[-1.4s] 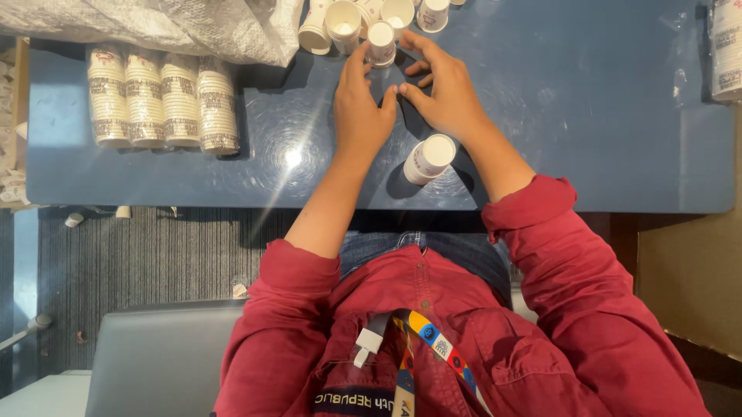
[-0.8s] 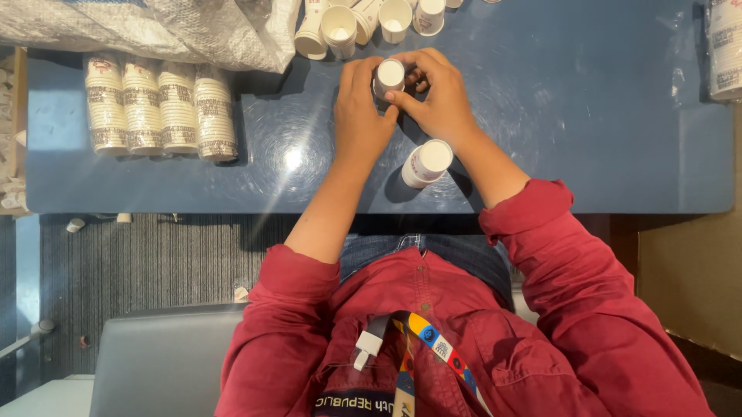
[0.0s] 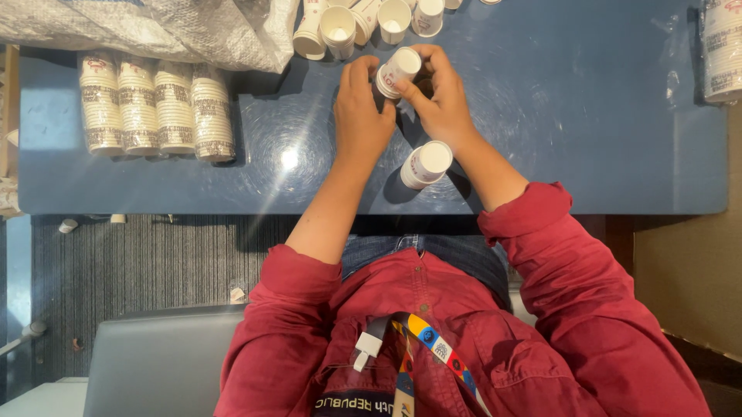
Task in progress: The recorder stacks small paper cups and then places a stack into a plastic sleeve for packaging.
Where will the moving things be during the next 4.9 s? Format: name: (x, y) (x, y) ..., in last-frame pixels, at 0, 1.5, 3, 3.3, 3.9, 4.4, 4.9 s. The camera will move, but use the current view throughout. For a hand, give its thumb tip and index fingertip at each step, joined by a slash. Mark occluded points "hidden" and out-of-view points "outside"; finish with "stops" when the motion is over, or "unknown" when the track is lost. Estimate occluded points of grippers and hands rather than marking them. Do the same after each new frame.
small white paper cup: (400, 68) (489, 105) (466, 146) (454, 160) (444, 162) (435, 168) (435, 160)
small white paper cup: (385, 85) (377, 61) stops
left hand: (394, 99)/(377, 63) (387, 83)/(375, 87) (438, 173)/(441, 141) (428, 175)/(442, 139) (425, 177)/(435, 150) (414, 178)/(425, 158) (416, 190)/(407, 124)
right hand: (395, 87)/(404, 58) (484, 120)/(506, 82) (473, 167)/(498, 135) (456, 178)/(480, 148) (446, 179)/(460, 154) (437, 184)/(450, 160) (439, 193)/(471, 121)

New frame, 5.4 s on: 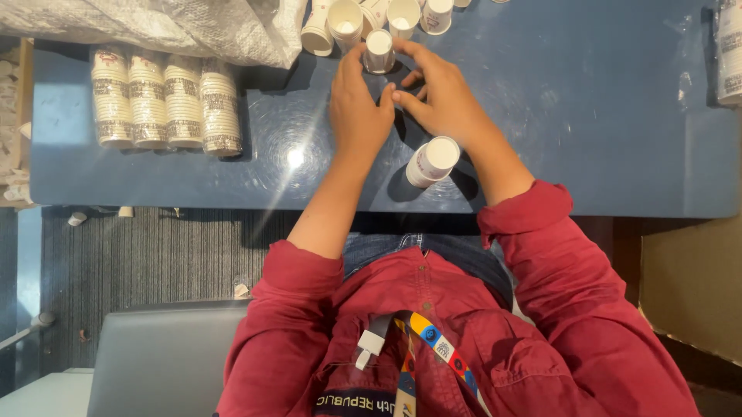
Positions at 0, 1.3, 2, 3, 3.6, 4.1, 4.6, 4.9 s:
small white paper cup: (379, 50) (394, 57) (431, 34) (498, 114) (479, 133) (446, 143) (442, 150) (444, 151)
left hand: (391, 85)/(362, 47) (381, 78)/(364, 63) (360, 72)/(353, 70) (386, 89)/(380, 79) (463, 171)/(444, 141) (432, 160)/(433, 131) (433, 168)/(431, 140) (428, 167)/(432, 145)
right hand: (394, 95)/(394, 41) (399, 68)/(405, 39) (423, 51)/(447, 16) (497, 134)/(517, 91) (479, 152)/(503, 114) (453, 157)/(462, 138) (455, 163)/(461, 146) (458, 162)/(461, 152)

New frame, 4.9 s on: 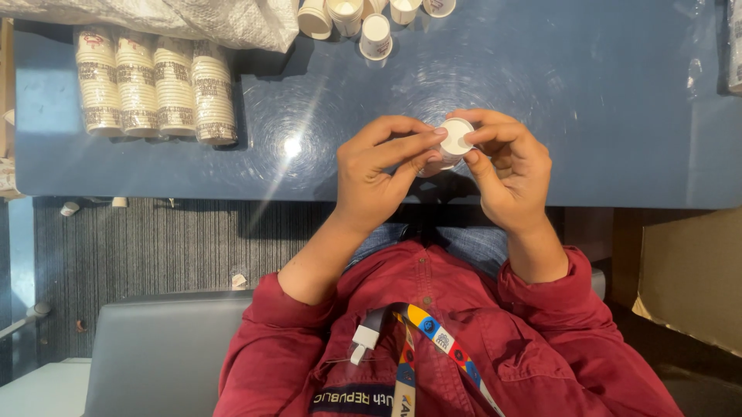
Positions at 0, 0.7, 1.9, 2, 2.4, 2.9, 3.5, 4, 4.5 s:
small white paper cup: (376, 36) (376, 36) (411, 57) (414, 57) (457, 60) (487, 93) (465, 124) (460, 132) (456, 136)
left hand: (435, 154)/(440, 130) (425, 163)/(433, 136) (393, 62)/(395, 28) (404, 63)/(403, 35) (430, 77)/(442, 51) (456, 109)/(451, 87) (443, 141)/(448, 109) (439, 147)/(443, 116) (434, 149)/(441, 120)
right hand: (466, 148)/(470, 137) (439, 170)/(461, 145) (408, 75)/(399, 21) (416, 73)/(412, 13) (472, 72)/(490, 15) (494, 108)/(500, 59) (472, 137)/(479, 110) (454, 152)/(469, 118) (451, 156)/(466, 124)

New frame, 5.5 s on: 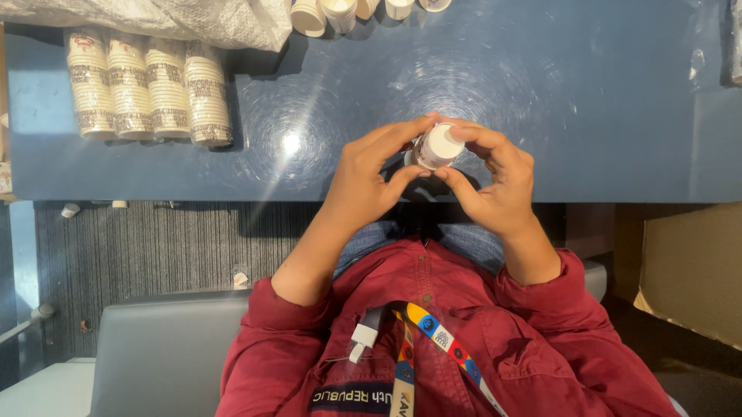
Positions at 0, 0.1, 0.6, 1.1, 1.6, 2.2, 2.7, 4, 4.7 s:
small white paper cup: (442, 145) (442, 146) (447, 148) (445, 155) (520, 104) (531, 106) (556, 106) (503, 129) (523, 121)
stack of white paper cups: (430, 155) (430, 155) (434, 157) (439, 161) (505, 114) (518, 119) (534, 127) (503, 138) (516, 135)
clear printed plastic sleeve: hidden hidden hidden hidden hidden outside (415, 102) (416, 121) (420, 131)
left hand: (424, 167)/(433, 116) (427, 171)/(433, 122) (432, 177)/(433, 130) (414, 177)/(424, 115) outside outside (386, 100)/(373, 90) (367, 118)/(356, 94) (382, 130)/(372, 108)
right hand: (437, 168)/(456, 132) (436, 169)/(454, 133) (423, 177)/(460, 118) (421, 179)/(428, 138) (463, 142)/(481, 99) (474, 150)/(486, 105) (489, 166)/(495, 122) (464, 152)/(475, 133) (463, 161)/(476, 137)

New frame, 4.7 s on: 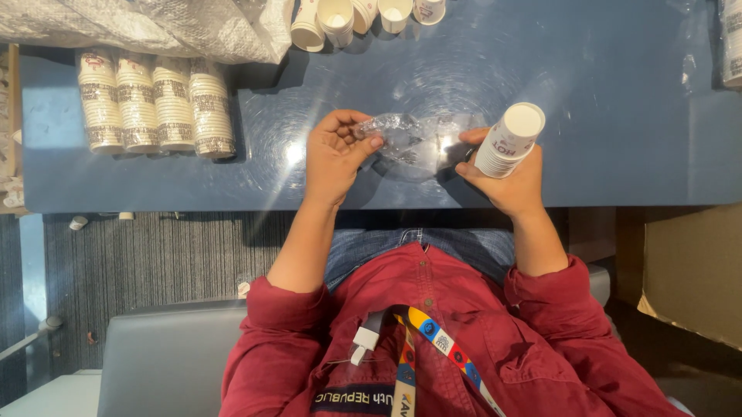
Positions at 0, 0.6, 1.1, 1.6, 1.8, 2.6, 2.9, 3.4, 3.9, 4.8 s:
small white paper cup: (517, 127) (526, 137) (532, 139) (526, 141) (521, 149) (516, 125) (519, 130) (532, 113) (538, 121) (495, 177)
stack of white paper cups: (507, 144) (514, 149) (517, 151) (514, 153) (509, 158) (506, 143) (511, 154) (526, 142) (534, 144) (509, 197)
clear printed plastic sleeve: (415, 140) (419, 141) (417, 140) (410, 135) (412, 135) (391, 143) (406, 155) (420, 157) (393, 130) (397, 146)
left hand: (378, 139)/(368, 118) (379, 140)/(355, 123) (376, 140)/(346, 122) (361, 141)/(360, 134) (346, 134)/(338, 128) (330, 132)/(309, 112) (356, 147)/(344, 121) (367, 155)/(359, 134) (347, 144)/(328, 114) (454, 162)/(450, 163)
right hand: (459, 168)/(471, 144) (463, 168)/(477, 133) (464, 169)/(481, 137) (462, 171)/(479, 138) (460, 176)/(473, 145) (457, 181)/(469, 140) (465, 198)/(472, 158) (486, 188)/(488, 151) (493, 183)/(505, 150) (491, 226)/(509, 197)

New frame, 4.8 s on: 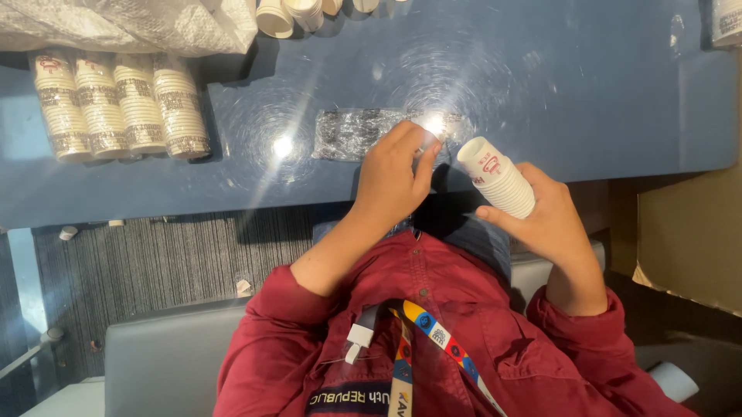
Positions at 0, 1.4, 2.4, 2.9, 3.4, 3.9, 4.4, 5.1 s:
small white paper cup: (482, 160) (461, 169) (465, 153) (461, 157) (454, 163) (435, 182) (438, 178) (426, 184)
stack of white paper cups: (497, 180) (481, 187) (482, 177) (479, 179) (474, 182) (460, 199) (458, 195) (447, 200)
clear printed plastic sleeve: (377, 133) (402, 140) (416, 108) (414, 108) (404, 152) (396, 141) (396, 160) (393, 170)
left hand: (436, 147)/(432, 148) (457, 187)/(456, 178) (436, 188)/(421, 174) (434, 161)/(428, 162) (446, 189)/(439, 191) (386, 164)/(394, 164) (438, 194)/(427, 157) (452, 230)/(456, 191)
right hand: (480, 211)/(498, 180) (465, 216)/(498, 194) (476, 202)/(480, 172) (472, 203)/(483, 169) (467, 203)/(483, 172) (455, 223)/(466, 179) (456, 223)/(476, 162) (447, 228)/(462, 168)

